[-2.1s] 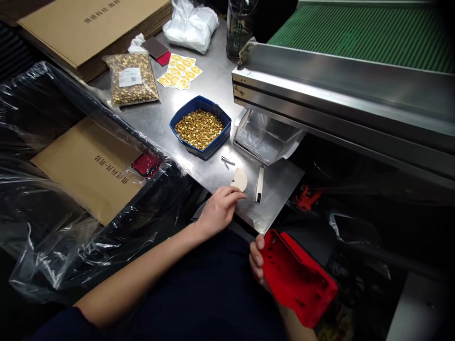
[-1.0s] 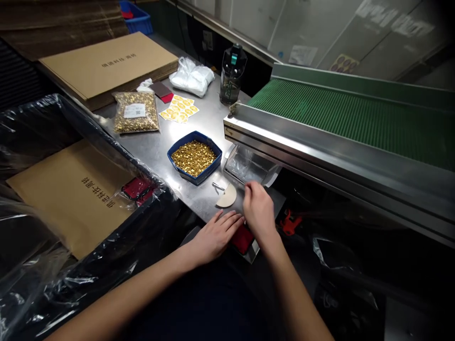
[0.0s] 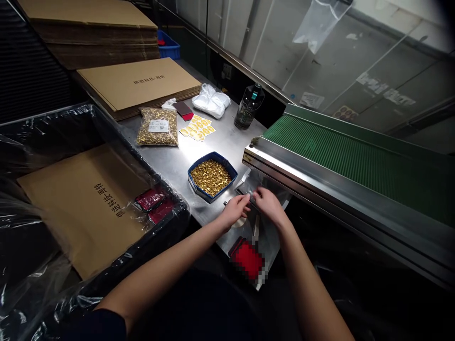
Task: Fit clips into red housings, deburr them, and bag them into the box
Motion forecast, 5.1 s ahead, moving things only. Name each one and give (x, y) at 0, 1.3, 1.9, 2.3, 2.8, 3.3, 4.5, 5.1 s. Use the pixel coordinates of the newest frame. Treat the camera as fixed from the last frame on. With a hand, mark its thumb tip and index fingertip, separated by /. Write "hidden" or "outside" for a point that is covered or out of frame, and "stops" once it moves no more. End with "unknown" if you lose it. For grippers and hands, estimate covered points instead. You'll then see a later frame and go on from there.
small clear plastic bag: (250, 207) (263, 233) (268, 234) (267, 234) (256, 233) (238, 238) (245, 252) (253, 257)
left hand: (250, 196)/(253, 200) (254, 232)/(249, 238) (263, 246)/(263, 244) (254, 231)/(259, 234) (246, 233)/(247, 236) (228, 227)/(228, 224) (248, 251)/(247, 251) (265, 286)/(267, 281)
right hand: (250, 193)/(253, 193) (274, 245)/(265, 245) (267, 246)/(276, 262) (277, 250)/(276, 258) (261, 230)/(259, 233) (256, 282)/(263, 255) (244, 288)/(241, 258) (255, 283)/(264, 257)

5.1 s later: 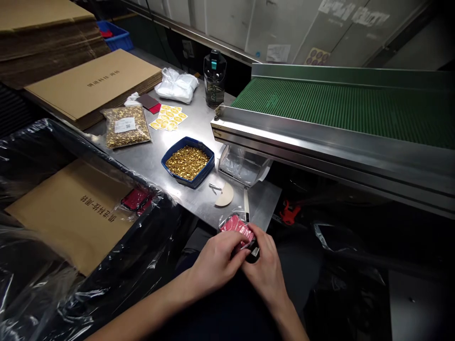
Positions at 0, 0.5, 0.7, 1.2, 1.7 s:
red housing with black rim: (239, 233) (254, 231) (252, 238) (239, 252) (226, 262)
small clear plastic bag: (236, 227) (250, 229) (253, 237) (237, 246) (226, 259)
left hand: (247, 250)/(249, 245) (243, 243)/(249, 245) (253, 268)/(262, 254) (243, 259)/(239, 242) (213, 288)/(233, 254)
right hand: (243, 250)/(249, 225) (253, 239)/(261, 229) (261, 237)/(257, 232) (254, 249)/(253, 242) (234, 278)/(235, 284)

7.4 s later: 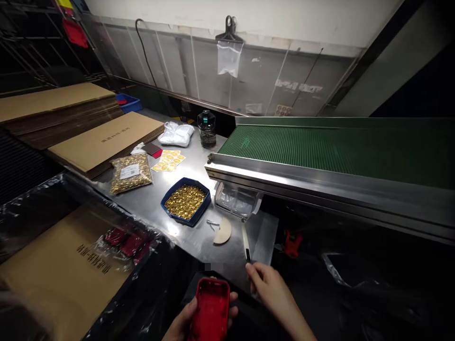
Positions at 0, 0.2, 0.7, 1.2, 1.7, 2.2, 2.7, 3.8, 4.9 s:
red housing with black rim: (211, 309) (204, 282) outside outside outside outside outside outside hidden
metal nail clipper: (213, 224) (213, 224) (213, 224) (213, 224) (213, 224) (213, 224) (213, 224) (213, 224) (224, 286)
left hand: (195, 297)/(223, 291) (186, 277)/(210, 261) (205, 299)/(239, 308) outside outside (228, 338)/outside (224, 332)/outside (210, 300)/(258, 330) unknown
right hand: (245, 262)/(247, 287) (233, 265)/(232, 279) (247, 323)/(230, 298) (250, 293)/(238, 310) (255, 293)/(245, 314) (258, 292)/(247, 313) (259, 289)/(246, 307) (320, 305)/(303, 316) (219, 275)/(217, 278)

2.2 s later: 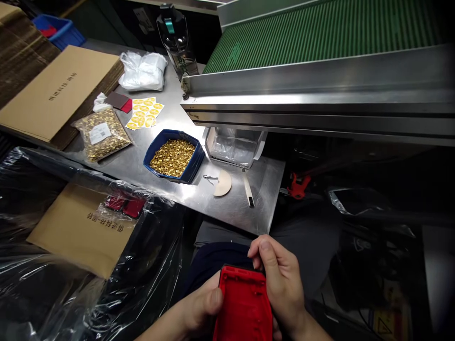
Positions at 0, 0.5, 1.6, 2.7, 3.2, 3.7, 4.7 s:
red housing with black rim: (244, 306) (243, 302) (229, 293) hidden outside outside outside
metal nail clipper: (210, 179) (210, 179) (210, 179) (226, 235) (269, 303) (279, 322) (289, 317)
left hand: (225, 296)/(273, 306) (221, 287)/(270, 298) (208, 254)/(262, 270) unknown
right hand: (261, 242)/(249, 260) (262, 239)/(249, 254) (335, 247)/(312, 257) (215, 231)/(214, 233) (265, 321)/(256, 306) outside/(262, 327) (282, 340)/(279, 330)

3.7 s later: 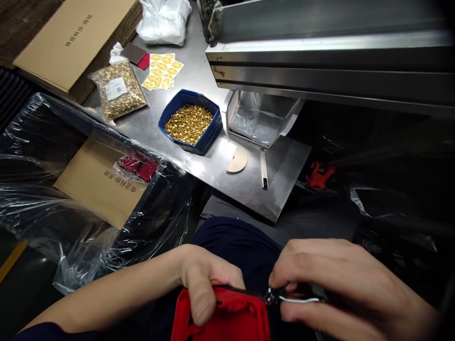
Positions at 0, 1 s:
metal nail clipper: (286, 297) (299, 297)
right hand: (289, 320)/(276, 299) (301, 317)/(297, 306)

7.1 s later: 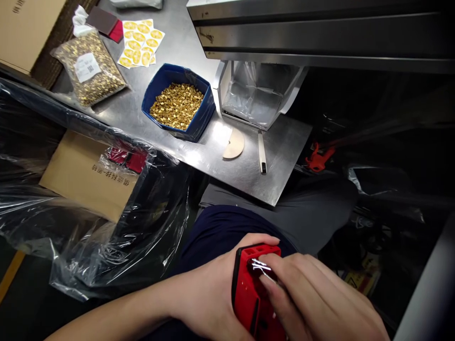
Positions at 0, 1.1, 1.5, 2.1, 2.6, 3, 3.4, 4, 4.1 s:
red housing with black rim: (257, 289) (265, 281) (227, 208) (211, 194) (215, 214) (218, 223) (226, 220) (226, 219) (215, 215)
metal nail clipper: hidden (276, 264) (273, 184) (288, 149) (281, 142) stops
beige half-round pad: (234, 144) (234, 144) (234, 144) (234, 144) (234, 144) (226, 148) (242, 198) (253, 198) (252, 209)
left hand: outside/(274, 243) outside/(274, 233) (213, 207)/(231, 196) (223, 206)/(211, 178) (222, 228)/(221, 201) (215, 239)/(218, 204) (220, 235)/(224, 197) (210, 235)/(224, 195) (195, 196)/(226, 186)

